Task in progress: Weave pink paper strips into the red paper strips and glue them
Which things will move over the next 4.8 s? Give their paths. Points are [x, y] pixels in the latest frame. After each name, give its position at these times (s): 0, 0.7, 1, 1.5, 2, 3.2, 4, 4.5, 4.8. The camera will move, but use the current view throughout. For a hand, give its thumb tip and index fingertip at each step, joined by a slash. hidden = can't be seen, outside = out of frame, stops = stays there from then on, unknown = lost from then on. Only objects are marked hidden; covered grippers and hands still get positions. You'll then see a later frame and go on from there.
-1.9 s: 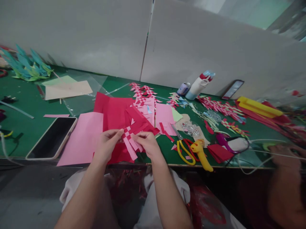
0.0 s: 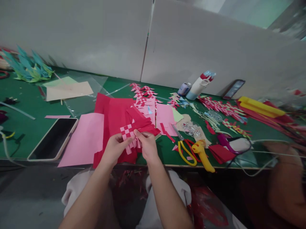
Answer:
left hand: [135, 138]/[134, 134] [136, 138]/[134, 137] [137, 140]/[134, 136] [136, 140]/[138, 139] [137, 140]/[139, 140] [142, 151]/[144, 140] [136, 138]/[136, 141] [136, 138]/[138, 139] [138, 140]/[139, 141]

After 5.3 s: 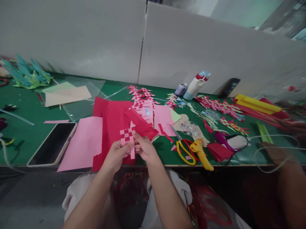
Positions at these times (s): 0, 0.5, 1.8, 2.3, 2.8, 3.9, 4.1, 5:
pink and red woven paper strips: [129, 137] [131, 137] [131, 138] [131, 143] [132, 146] [132, 143] stops
left hand: [135, 142]/[132, 148] [136, 143]/[135, 147] [134, 143]/[132, 144] [127, 139]/[124, 139] [127, 141]/[125, 142] [129, 146]/[127, 146] [129, 145]/[126, 146] [128, 142]/[126, 144]
right hand: [132, 131]/[137, 141] [134, 131]/[136, 129] [133, 131]/[135, 129] [131, 134]/[133, 129] [132, 135]/[134, 132] [135, 132]/[137, 136] [136, 131]/[139, 135] [134, 131]/[137, 134]

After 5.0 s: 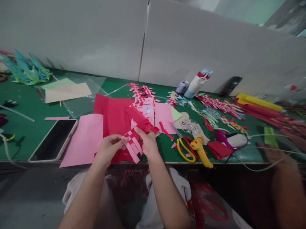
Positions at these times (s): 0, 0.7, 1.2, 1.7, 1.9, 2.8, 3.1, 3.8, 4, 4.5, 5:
pink and red woven paper strips: [132, 140] [133, 142] [133, 142] [134, 146] [134, 146] [133, 141] [133, 141] [131, 140] [130, 139] [129, 135] [130, 135]
left hand: [128, 139]/[126, 141] [127, 138]/[125, 139] [129, 141]/[125, 136] [131, 148]/[127, 144] [131, 149]/[127, 145] [129, 141]/[127, 141] [126, 138]/[127, 139] [125, 136]/[124, 137] [123, 135]/[122, 136] [126, 136]/[122, 134] [127, 136]/[123, 135]
right hand: [135, 128]/[138, 131] [132, 133]/[135, 129] [133, 135]/[135, 133] [131, 141]/[134, 140] [131, 141]/[133, 140] [135, 133]/[136, 131] [133, 132]/[132, 130] [131, 131]/[131, 128] [130, 134]/[130, 133] [129, 135]/[133, 141] [128, 136]/[132, 141]

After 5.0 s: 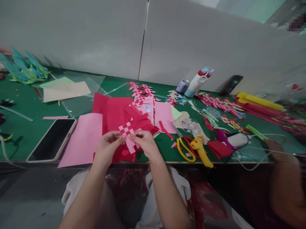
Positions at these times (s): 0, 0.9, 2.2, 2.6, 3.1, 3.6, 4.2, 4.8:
pink and red woven paper strips: [129, 134] [128, 135] [127, 136] [126, 135] [126, 136] [130, 138] [129, 141] [129, 145]
left hand: [126, 136]/[122, 135] [130, 140]/[129, 139] [126, 135]/[122, 139] [125, 134]/[120, 138] [125, 134]/[119, 138] [129, 138]/[125, 140] [126, 135]/[123, 135] [127, 136]/[125, 137]
right hand: [128, 136]/[131, 141] [130, 130]/[135, 137] [130, 131]/[136, 140] [127, 136]/[128, 134] [126, 137]/[128, 136] [133, 129]/[135, 131] [131, 131]/[132, 131] [128, 134]/[130, 134]

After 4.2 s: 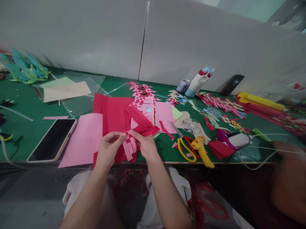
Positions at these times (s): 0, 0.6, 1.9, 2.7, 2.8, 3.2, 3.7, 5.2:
pink and red woven paper strips: [130, 141] [130, 145] stops
left hand: [126, 135]/[124, 135] [128, 136]/[125, 137] [125, 159]/[128, 151] [122, 161]/[126, 151] [122, 158]/[125, 150] [122, 151]/[125, 143] [120, 153]/[126, 144] [124, 159]/[128, 147]
right hand: [131, 131]/[132, 131] [129, 134]/[130, 134] [134, 144]/[136, 147] [132, 143]/[131, 143] [132, 143]/[132, 144] [132, 143]/[132, 144] [134, 144]/[133, 145] [138, 147]/[138, 146]

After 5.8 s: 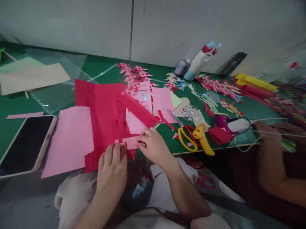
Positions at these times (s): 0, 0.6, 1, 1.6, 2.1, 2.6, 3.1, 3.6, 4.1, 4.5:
pink and red woven paper strips: [125, 142] [128, 140] [130, 142] [130, 142] [131, 143] [132, 143] [127, 143] stops
yellow hot glue gun: [201, 136] [201, 136] [201, 133] [200, 132] [183, 134] [177, 140] [155, 150] [148, 149] stops
left hand: [122, 160]/[125, 145] [123, 152]/[125, 145] [124, 151]/[124, 144] [125, 151]/[124, 146] [132, 150]/[125, 150] [127, 148]/[122, 149] [120, 149]/[117, 150] stops
right hand: [136, 143]/[136, 142] [165, 136]/[162, 138] [204, 139]/[209, 136] [208, 144]/[208, 138] [191, 150]/[184, 141] [186, 151]/[175, 148] [163, 159]/[153, 159] [154, 157]/[149, 160] [154, 156]/[155, 164] [153, 158]/[154, 165]

